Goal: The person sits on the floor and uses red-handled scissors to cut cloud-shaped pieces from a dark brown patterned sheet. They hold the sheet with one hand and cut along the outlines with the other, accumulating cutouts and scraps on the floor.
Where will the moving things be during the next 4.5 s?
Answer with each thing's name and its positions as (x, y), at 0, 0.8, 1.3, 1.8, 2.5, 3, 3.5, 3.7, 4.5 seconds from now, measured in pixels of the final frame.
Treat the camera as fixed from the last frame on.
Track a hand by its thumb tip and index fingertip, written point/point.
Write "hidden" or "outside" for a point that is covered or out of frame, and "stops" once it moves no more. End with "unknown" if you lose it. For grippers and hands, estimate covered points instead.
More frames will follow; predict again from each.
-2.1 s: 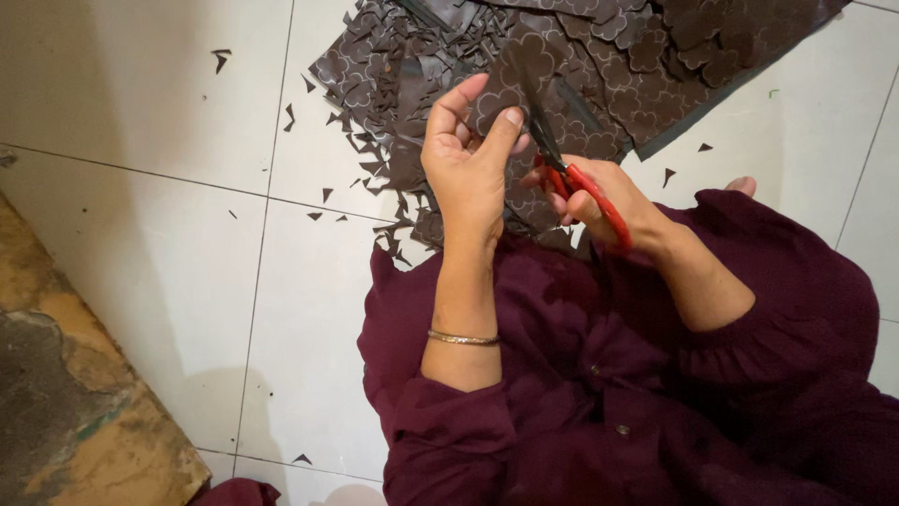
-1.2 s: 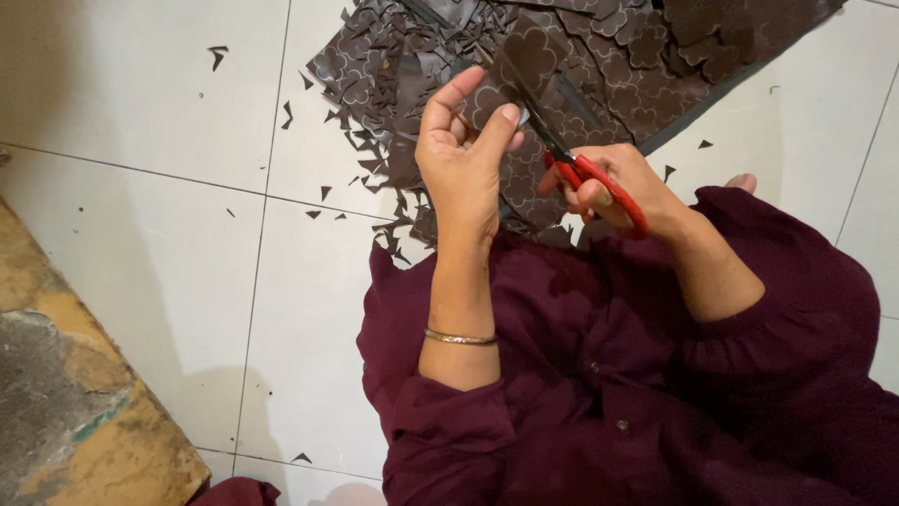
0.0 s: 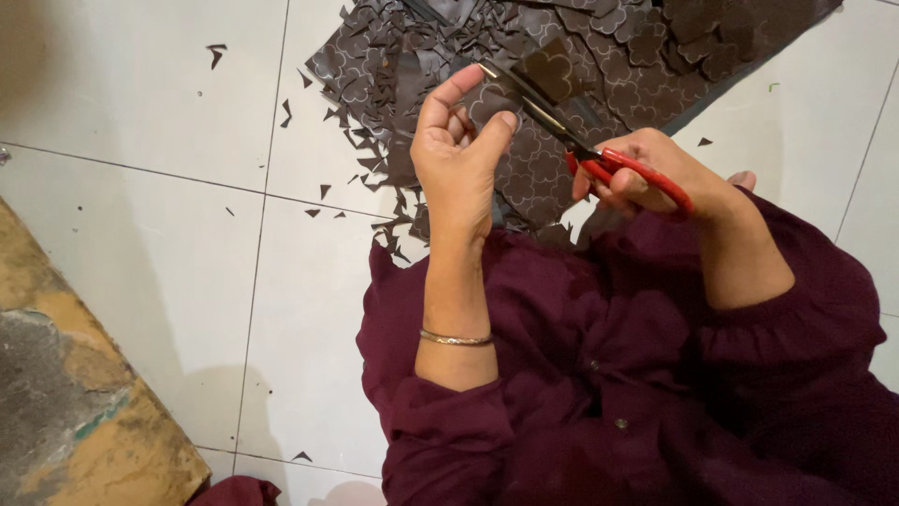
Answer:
small brown patterned cutout piece: (490, 107) (484, 102) (483, 106) (498, 109) (508, 111) stops
left hand: (507, 115)/(479, 71) (494, 114)/(465, 73) (496, 116)/(476, 78) (507, 119)/(488, 82) (514, 118)/(504, 97) (510, 116)/(508, 92) stops
right hand: (613, 180)/(586, 195) (617, 177)/(593, 199) (637, 178)/(568, 213) (639, 168)/(567, 214) (573, 189)/(545, 179) (597, 180)/(551, 171) (598, 195)/(546, 178) (611, 195)/(543, 181) (624, 192)/(547, 199)

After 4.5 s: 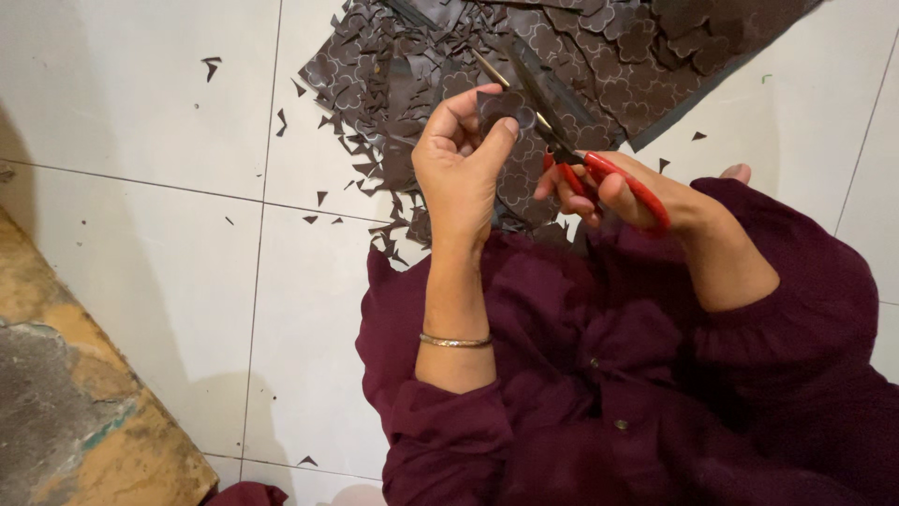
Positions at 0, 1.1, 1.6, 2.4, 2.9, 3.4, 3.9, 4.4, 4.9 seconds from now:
red-handled scissors: (565, 152) (567, 146) (563, 150) (569, 149) (569, 148) (571, 154) (588, 102) (595, 92) (552, 147)
small brown patterned cutout piece: (504, 112) (498, 112) (503, 114) (493, 113) (498, 117) (497, 120) (532, 129) (515, 123) (494, 104)
left hand: (511, 123)/(495, 90) (509, 120)/(485, 73) (517, 124)/(482, 70) (503, 124)/(470, 68) (507, 130)/(479, 73) (503, 130)/(477, 77) (536, 127)/(521, 115) (523, 126)/(510, 110) (493, 109)/(476, 104)
right hand: (618, 188)/(544, 198) (585, 195)/(544, 175) (605, 192)/(542, 184) (629, 183)/(581, 200) (604, 202)/(549, 186) (603, 191)/(566, 202) (559, 157)/(565, 142) (583, 127)/(562, 126) (556, 171)/(528, 176)

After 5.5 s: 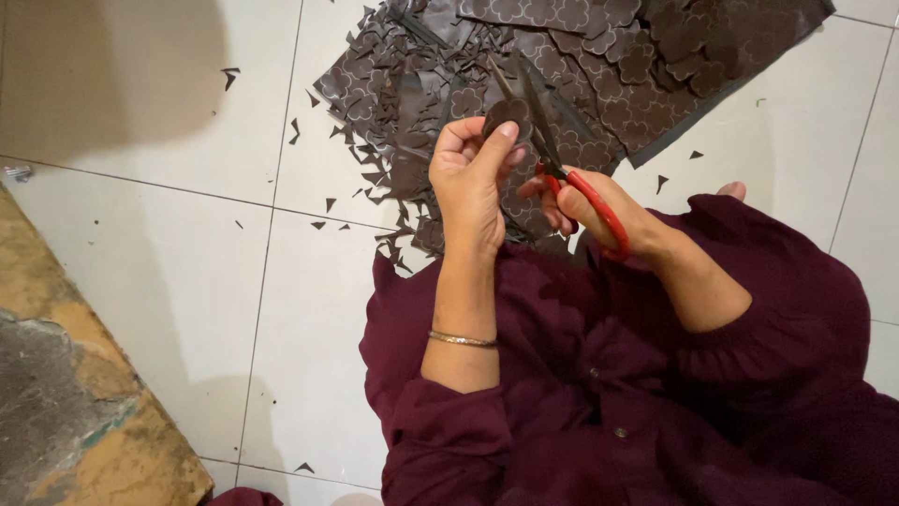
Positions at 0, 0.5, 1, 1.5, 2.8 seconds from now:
red-handled scissors: (553, 166) (553, 169) (554, 169) (558, 170) (605, 102)
small brown patterned cutout piece: (506, 121) (507, 123) (508, 124) (501, 126) (553, 154)
left hand: (508, 126)/(490, 121) (515, 128)/(494, 122) (516, 129)/(496, 122) (514, 132)/(494, 112) (527, 145)/(538, 133)
right hand: (559, 189)/(527, 197) (564, 194)/(525, 200) (587, 193)/(541, 218) (598, 186)/(556, 225) (572, 153)/(576, 148)

